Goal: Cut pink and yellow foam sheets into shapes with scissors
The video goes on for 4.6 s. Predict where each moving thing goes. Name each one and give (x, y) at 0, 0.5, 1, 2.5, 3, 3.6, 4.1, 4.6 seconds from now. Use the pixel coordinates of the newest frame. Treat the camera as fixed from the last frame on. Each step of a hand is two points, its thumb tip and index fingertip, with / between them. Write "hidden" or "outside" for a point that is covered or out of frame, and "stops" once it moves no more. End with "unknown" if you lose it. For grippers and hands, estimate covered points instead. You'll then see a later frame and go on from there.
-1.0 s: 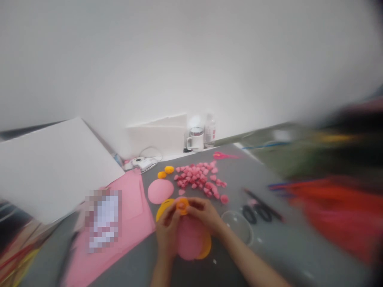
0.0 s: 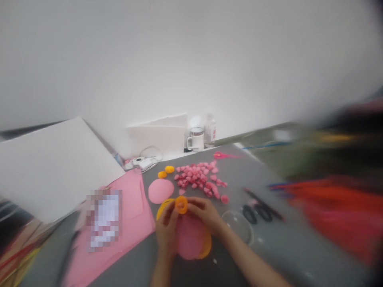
yellow rolled foam flower: (181, 205) (182, 204) (182, 205) (181, 207) (182, 205) (180, 207) (181, 206) (180, 187)
stack of pink foam circles: (191, 238) (191, 238) (191, 238) (191, 238) (191, 238) (191, 238) (191, 238) (191, 229)
right hand: (187, 206)/(182, 200) (187, 208)/(182, 200) (186, 209)/(182, 200) (186, 211)/(185, 202) (187, 209)/(183, 201) (187, 205)/(184, 203) (187, 206)/(185, 203) (185, 185)/(182, 186)

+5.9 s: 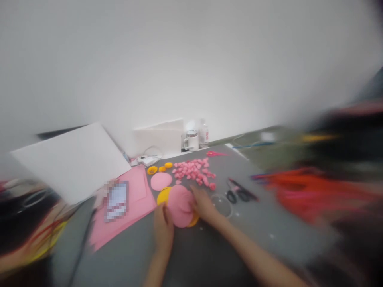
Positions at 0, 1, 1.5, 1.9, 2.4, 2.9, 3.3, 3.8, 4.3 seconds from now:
stack of pink foam circles: (181, 206) (185, 204) (188, 197) (184, 201) (182, 202) (177, 203) (175, 201) (177, 200) (178, 203)
left hand: (167, 210)/(167, 204) (171, 213)/(171, 203) (184, 222)/(175, 202) (182, 222)/(173, 199) (185, 226)/(171, 200) (182, 221)/(170, 201) (179, 217)/(166, 201) (171, 213)/(165, 203) unknown
right hand: (191, 205)/(189, 189) (192, 194)/(192, 194) (200, 183)/(200, 185) (192, 191)/(192, 190) (194, 205)/(195, 191) (186, 204)/(189, 191) (187, 198)/(186, 189) (193, 191)/(191, 189) (193, 191)/(190, 191)

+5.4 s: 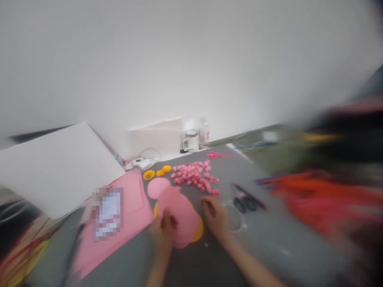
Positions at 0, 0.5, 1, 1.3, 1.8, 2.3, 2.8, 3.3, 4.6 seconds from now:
single pink foam circle: (171, 205) (166, 209) (163, 209) (163, 209) (162, 209) (170, 201) (177, 204) (164, 208) (166, 198)
black-handled scissors: (243, 202) (243, 202) (242, 199) (232, 213) (204, 210) (190, 207) (193, 202) (184, 209) (184, 206)
clear round plastic lid: (229, 218) (219, 207) stops
left hand: (167, 209)/(173, 222) (163, 213)/(166, 221) (162, 214)/(165, 221) (162, 214)/(165, 221) (162, 215)/(167, 221) (169, 206)/(175, 213) (181, 211)/(185, 223) (171, 209)/(177, 215) (173, 199)/(177, 205)
right hand: (207, 203)/(202, 201) (235, 217)/(230, 211) (242, 202)/(240, 194) (240, 216)/(234, 214) (206, 204)/(196, 200) (184, 208)/(185, 200) (185, 208)/(188, 200) (182, 220)/(179, 205) (183, 216)/(179, 207)

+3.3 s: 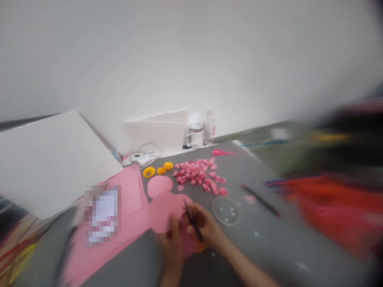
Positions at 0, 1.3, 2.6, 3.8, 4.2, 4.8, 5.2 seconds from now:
single pink foam circle: (166, 213) (169, 202) (170, 203) (168, 201) (170, 199) (169, 201) (168, 202)
left hand: (174, 215)/(180, 221) (177, 205)/(181, 210) (179, 207)/(181, 208) (176, 205)/(178, 212) (178, 205)/(179, 212) (174, 203)/(175, 210) (170, 202)/(173, 211)
right hand: (189, 232)/(184, 211) (190, 227)/(184, 214) (188, 233)/(180, 215) (186, 233)/(182, 219) stops

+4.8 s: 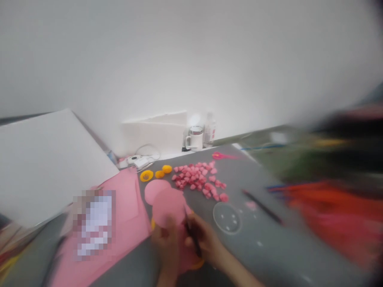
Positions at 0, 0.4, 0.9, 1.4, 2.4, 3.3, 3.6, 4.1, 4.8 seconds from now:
single pink foam circle: (169, 209) (167, 210) (168, 211) (175, 211) (173, 209) (174, 210) (176, 210) stops
left hand: (174, 212)/(174, 218) (170, 211)/(172, 219) (172, 212)/(173, 222) (178, 212)/(179, 223) (174, 212)/(176, 226) (173, 212)/(175, 223) (174, 212)/(176, 224) (177, 212)/(179, 226) (181, 213)/(181, 227)
right hand: (187, 244)/(183, 228) (185, 246)/(184, 231) (186, 242)/(184, 231) (191, 237)/(184, 224) (190, 240)/(184, 226) (188, 241)/(184, 225) (188, 239)/(187, 225) (188, 235)/(185, 224) (190, 233)/(186, 223)

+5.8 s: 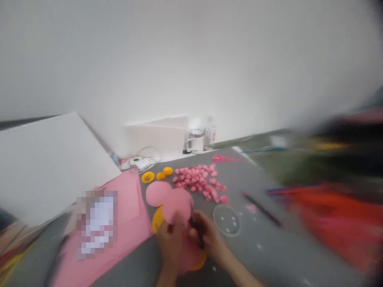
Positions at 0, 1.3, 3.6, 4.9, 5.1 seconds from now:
right hand: (191, 233)/(187, 220) (192, 234)/(191, 209) (189, 238)/(189, 218) (190, 234)/(192, 216) (189, 234)/(191, 216)

